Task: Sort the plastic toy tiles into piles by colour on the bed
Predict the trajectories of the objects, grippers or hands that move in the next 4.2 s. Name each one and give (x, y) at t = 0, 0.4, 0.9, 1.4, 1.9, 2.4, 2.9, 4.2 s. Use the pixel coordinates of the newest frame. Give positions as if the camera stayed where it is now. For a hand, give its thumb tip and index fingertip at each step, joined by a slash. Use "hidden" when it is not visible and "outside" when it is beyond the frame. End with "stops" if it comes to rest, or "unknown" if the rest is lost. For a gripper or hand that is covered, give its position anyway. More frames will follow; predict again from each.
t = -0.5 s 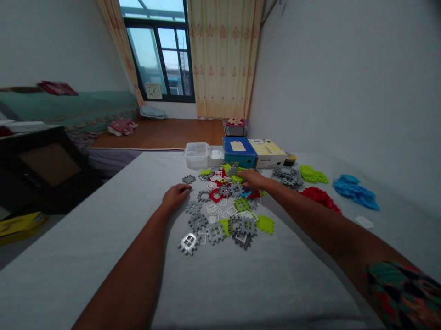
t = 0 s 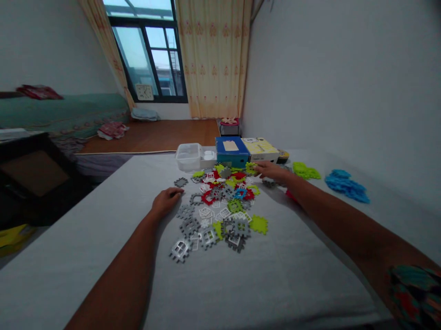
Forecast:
lime green tile: (252, 168) (312, 161) hidden hidden hidden hidden hidden hidden
lime green cut-out tile: hidden hidden hidden (231, 183) (231, 185) (262, 167) (309, 165) hidden
lime green frame tile: (254, 190) (254, 190) (254, 190) (254, 190) (254, 190) (254, 190) (254, 190) (273, 170)
right hand: (252, 168)/(249, 171) (313, 160)/(316, 160) (315, 165)/(314, 168) (246, 181)/(241, 180) (231, 193)/(226, 186) (262, 174)/(260, 165) (306, 165)/(309, 167) (275, 176)/(271, 164)

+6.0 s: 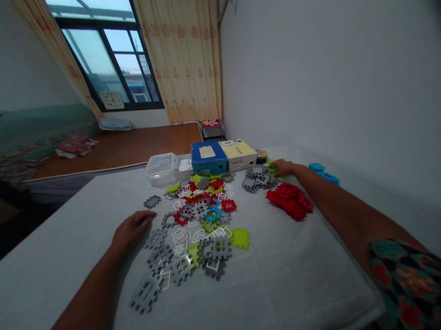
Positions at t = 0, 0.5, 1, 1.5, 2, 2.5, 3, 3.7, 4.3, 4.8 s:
lime green square frame tile: hidden hidden hidden (212, 190) (219, 200) (252, 165) (285, 166) hidden hidden hidden
solid lime green square tile: (240, 238) (240, 238) (240, 238) (240, 238) (240, 238) (240, 238) (240, 238) (241, 239) (288, 157) hidden

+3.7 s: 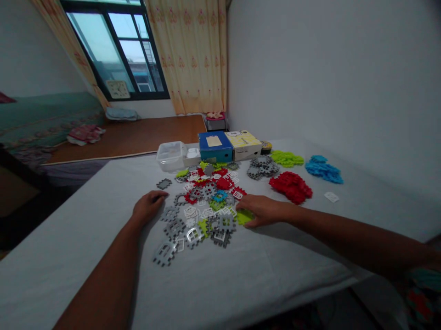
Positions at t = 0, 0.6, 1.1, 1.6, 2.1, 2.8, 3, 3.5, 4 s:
solid lime green square tile: (245, 216) (291, 147) hidden hidden hidden hidden hidden hidden hidden
lime green toothed tile: hidden hidden hidden hidden (222, 179) (291, 148) (290, 154) hidden hidden
right hand: (247, 228)/(237, 212) (286, 151)/(287, 146) (260, 155)/(257, 153) unknown

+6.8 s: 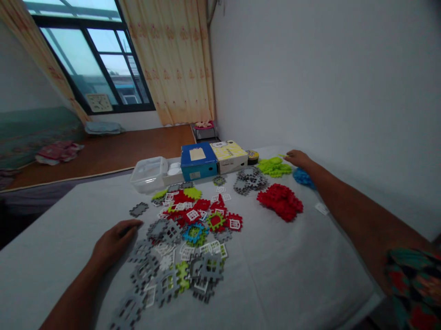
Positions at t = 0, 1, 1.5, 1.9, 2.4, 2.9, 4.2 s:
lime green ring tile: (216, 220) (216, 220) (198, 241) (195, 262) (285, 156) hidden hidden
right hand: (283, 158)/(283, 157) (272, 156)/(272, 159) (221, 232)/(211, 220) (214, 240)/(209, 225) (279, 155)/(284, 160) unknown

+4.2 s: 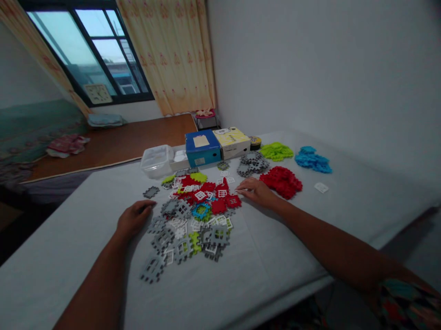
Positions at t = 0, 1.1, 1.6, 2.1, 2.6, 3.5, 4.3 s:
white window tile: hidden hidden hidden hidden hidden (234, 207) (316, 172)
right hand: (238, 192)/(236, 192) (231, 206)/(227, 205) (227, 221)/(219, 218) (228, 220)/(219, 219) (217, 256)/(202, 242) (233, 217)/(227, 209) (313, 172)/(311, 171)

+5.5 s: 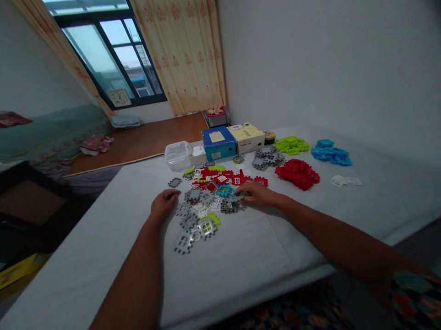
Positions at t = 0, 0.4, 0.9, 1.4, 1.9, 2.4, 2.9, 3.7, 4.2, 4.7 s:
grey square tile with holes: (238, 195) (256, 162) hidden hidden hidden hidden hidden hidden hidden hidden
grey square tile: (194, 195) (194, 195) (194, 195) (197, 199) (251, 157) hidden hidden hidden hidden hidden
small grey toothed tile: (238, 159) (238, 159) (238, 159) (238, 159) (238, 159) (238, 159) (238, 159) (230, 164) (268, 147) hidden
right hand: (240, 200)/(234, 196) (256, 162)/(255, 159) (217, 195)/(211, 189) (202, 208)/(199, 204) (252, 158)/(251, 153) (252, 166)/(249, 164) (239, 170)/(239, 168) (231, 169)/(228, 166) (272, 145)/(270, 145) (234, 196)/(234, 193)

